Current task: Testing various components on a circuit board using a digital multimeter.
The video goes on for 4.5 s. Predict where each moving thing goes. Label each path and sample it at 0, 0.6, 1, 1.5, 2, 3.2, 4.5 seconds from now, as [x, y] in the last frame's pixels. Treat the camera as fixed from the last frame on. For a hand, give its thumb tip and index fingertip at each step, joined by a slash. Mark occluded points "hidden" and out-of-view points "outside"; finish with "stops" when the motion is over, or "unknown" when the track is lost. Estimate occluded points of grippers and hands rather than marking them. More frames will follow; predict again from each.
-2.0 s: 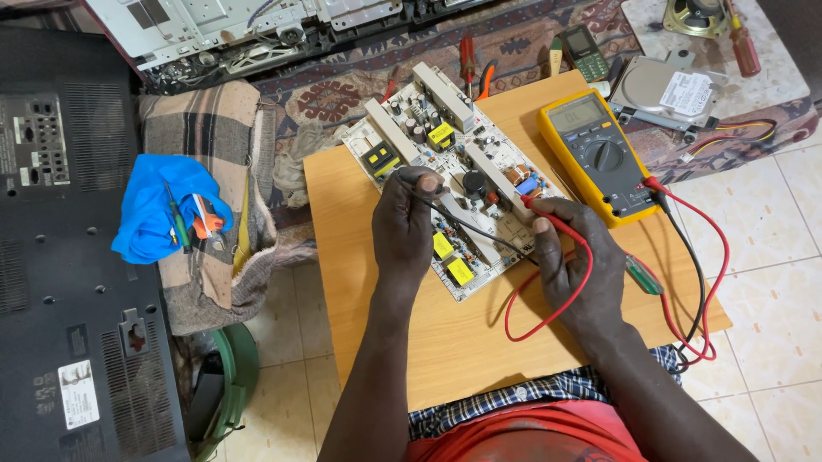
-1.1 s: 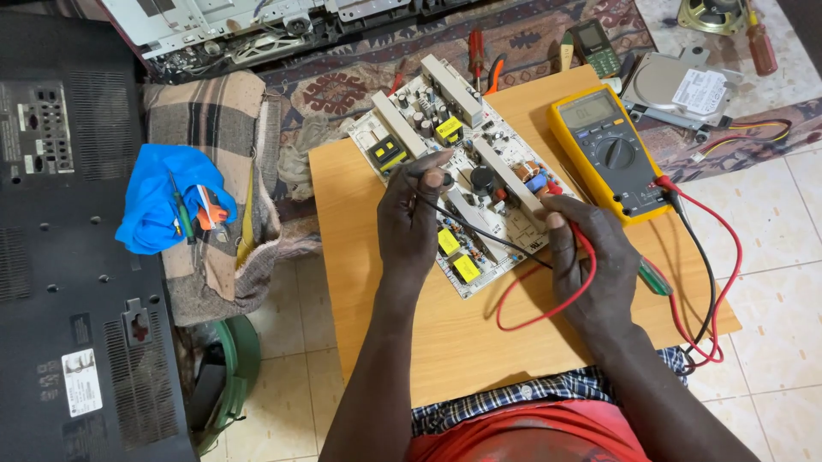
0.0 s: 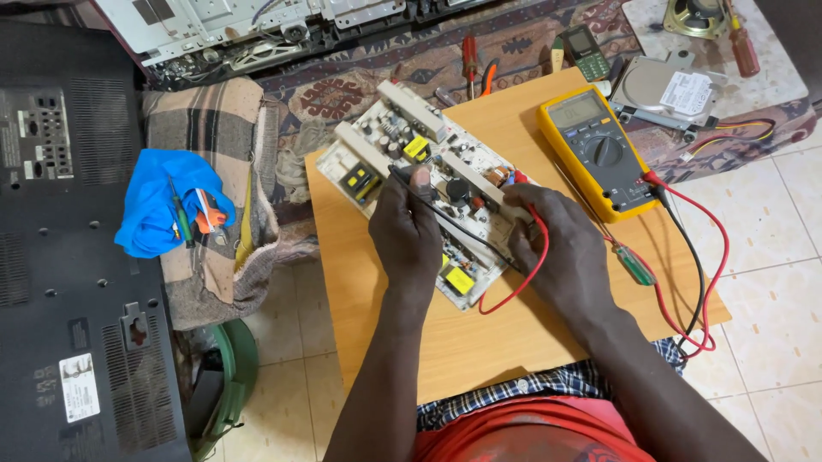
power supply circuit board: [430, 190] [409, 180] [412, 172] [407, 169] [407, 171] [409, 188] [409, 185]
red multimeter probe: [524, 195] [494, 129] [492, 123] [487, 120] [488, 117] [423, 180] [450, 167]
black multimeter probe: [403, 181] [407, 175] [419, 175] [429, 195] [424, 183] [417, 209] [444, 199]
left hand: [414, 173]/[425, 167] [438, 169]/[433, 161] [451, 173]/[442, 159] [454, 173]/[451, 154] [440, 171]/[440, 154] [430, 183]/[427, 168] [447, 182]/[444, 168]
right hand: [519, 226]/[509, 193] [511, 165]/[487, 137] [507, 142]/[482, 121] [496, 131]/[472, 114] [493, 126]/[470, 108] [483, 160]/[479, 136] [441, 170]/[444, 152]

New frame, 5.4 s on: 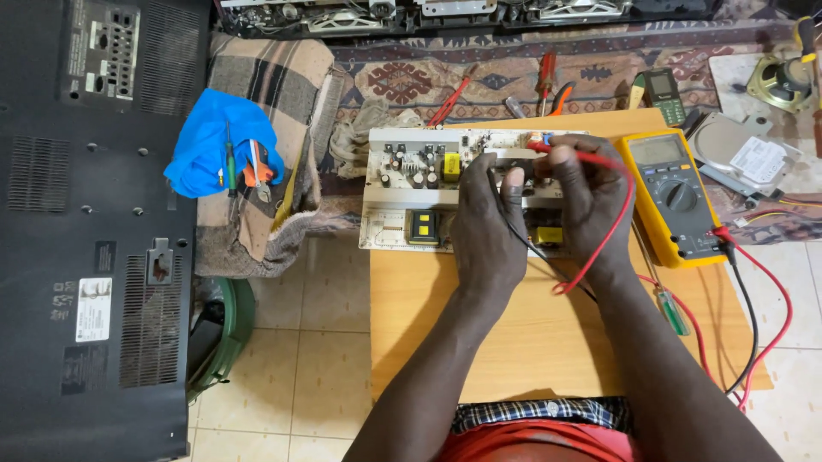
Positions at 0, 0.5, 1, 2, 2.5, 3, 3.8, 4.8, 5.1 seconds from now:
red multimeter probe: [555, 151] [522, 166] [518, 165] [548, 164] [549, 157] [553, 157] [565, 154] [527, 130] [535, 134]
black multimeter probe: [495, 190] [514, 200] [515, 210] [536, 175] [535, 165] [539, 167] [517, 157] [497, 147] [504, 149]
beige rag: [356, 139] [356, 139] [356, 139] [356, 139] [379, 113] [362, 94] [568, 337] [565, 346] [567, 346]
left hand: [516, 172]/[491, 150] [540, 182]/[513, 171] [533, 183]/[520, 171] [341, 102]/[343, 101] [371, 122]/[355, 101] [330, 75]/[314, 75] [560, 147]/[533, 158] [523, 143]/[516, 159] [532, 148]/[517, 169]
right hand: [555, 147]/[550, 141] [521, 178]/[509, 160] [504, 178]/[499, 151] [516, 162]/[524, 147] [514, 155]/[522, 141] [515, 155]/[523, 141] [539, 155]/[545, 126] [552, 161]/[543, 142] [553, 159]/[544, 143]

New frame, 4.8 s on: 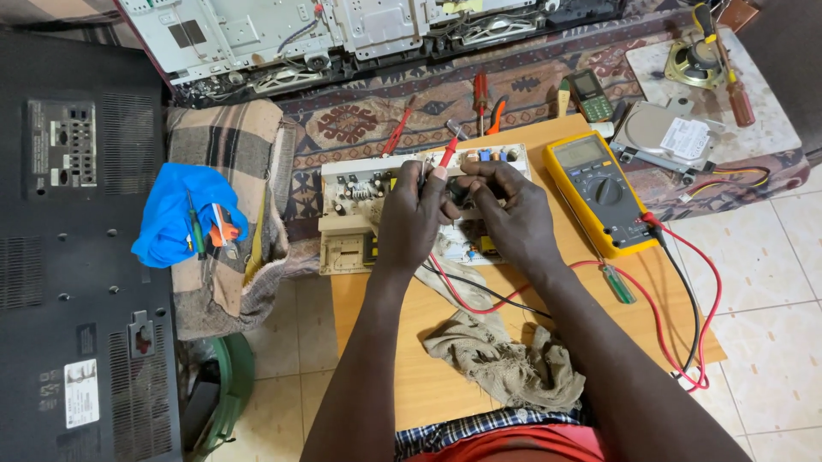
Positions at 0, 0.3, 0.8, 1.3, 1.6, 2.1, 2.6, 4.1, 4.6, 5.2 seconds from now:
beige rag: [498, 357] [502, 358] [503, 351] [506, 345] [509, 343] [514, 349] [520, 353] [653, 317] [531, 274] [501, 340]
right hand: [476, 182]/[465, 167] [474, 181]/[465, 168] [612, 181]/[618, 173] [608, 191]/[608, 184] [612, 189]/[602, 185] [614, 183]/[598, 189] [612, 194]/[594, 190] [731, 305]/[712, 306] [595, 256]/[576, 256] [534, 293]/[520, 275]

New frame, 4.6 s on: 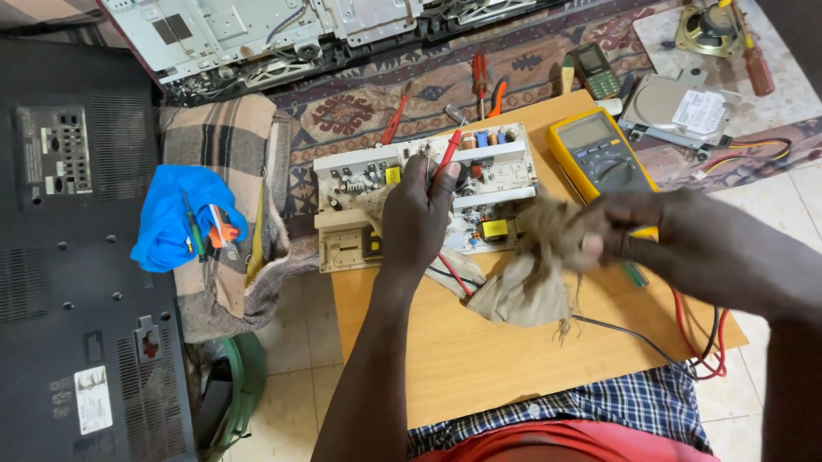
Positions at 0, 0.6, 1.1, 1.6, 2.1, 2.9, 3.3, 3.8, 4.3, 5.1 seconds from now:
red multimeter probe: [450, 151] [450, 150] [451, 149] [450, 149] [434, 142] [429, 145] [420, 137] [424, 139] stops
beige rag: [537, 267] [504, 339] [475, 381] [488, 363] [490, 360] [486, 355] [474, 327] [470, 299] [477, 325] [486, 360]
red toothbrush: [394, 119] [394, 119] [394, 119] [394, 119] [394, 119] [394, 119] [394, 119] [390, 127] [391, 58] [520, 197]
left hand: [453, 167]/[441, 187] [453, 168]/[441, 185] [453, 166]/[443, 182] [450, 166]/[442, 182] [438, 165]/[436, 180] [431, 163]/[433, 178] [422, 156]/[427, 170] [421, 156]/[424, 171] [429, 160]/[428, 174] [430, 163]/[428, 173]
right hand: [605, 241]/[585, 242] [542, 283]/[526, 264] [472, 383]/[460, 380] [488, 318]/[470, 304] [489, 256]/[492, 245] [451, 126]/[455, 122] [404, 136]/[404, 127] [395, 150]/[380, 140] [408, 91]/[400, 80] [547, 196]/[553, 185]

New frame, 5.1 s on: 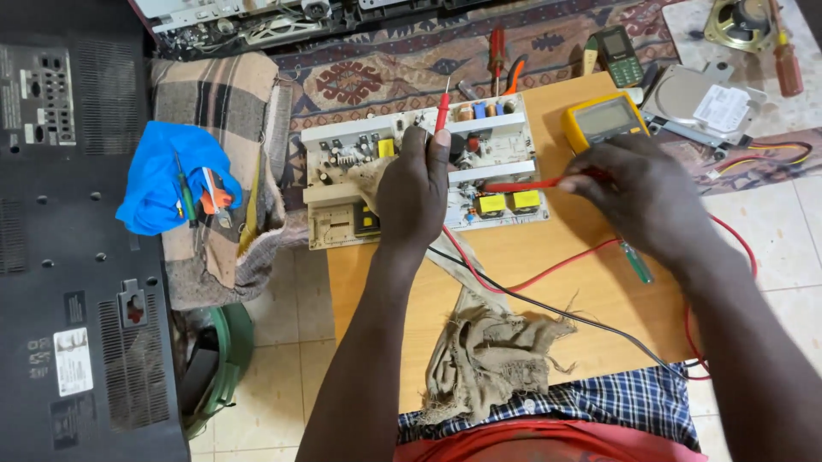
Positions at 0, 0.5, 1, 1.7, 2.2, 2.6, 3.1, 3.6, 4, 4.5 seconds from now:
red toothbrush: [533, 185] [506, 182] [544, 170] [506, 175] [504, 179] [595, 142] [512, 176] [509, 178] [496, 183] [496, 176]
right hand: [563, 185]/[570, 173] [528, 179]/[541, 169] [577, 166]/[589, 168] [536, 177]/[541, 166] [533, 171]/[546, 164] [622, 136]/[643, 131] [536, 168]/[551, 159] [533, 177]/[544, 167] [520, 173]/[525, 178] [533, 173]/[535, 184]

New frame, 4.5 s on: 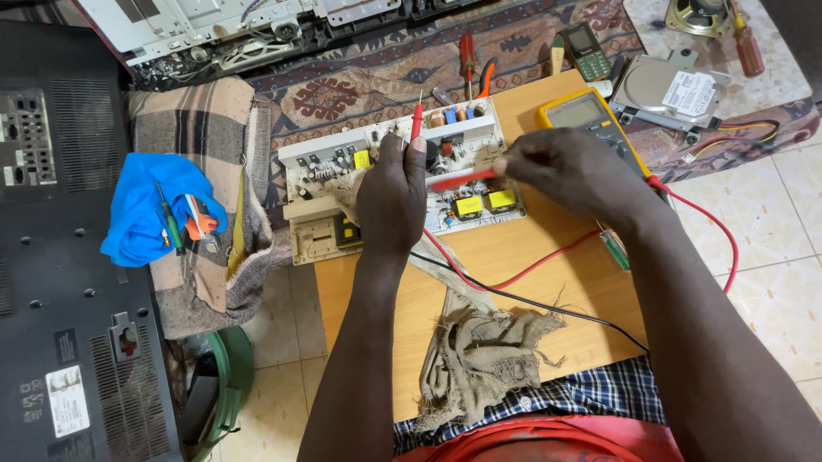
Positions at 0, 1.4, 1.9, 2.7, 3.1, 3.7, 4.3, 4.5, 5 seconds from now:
red toothbrush: [473, 177] [522, 171] [537, 167] [565, 149] [492, 175] [504, 171] [500, 172] [474, 178] [530, 165]
right hand: [508, 172]/[511, 183] [543, 162]/[558, 157] [557, 158]/[576, 160] [594, 142]/[607, 134] [511, 165]/[525, 155] [521, 160]/[541, 150] [514, 164]/[534, 154] [491, 168]/[509, 161] [549, 154]/[567, 147]

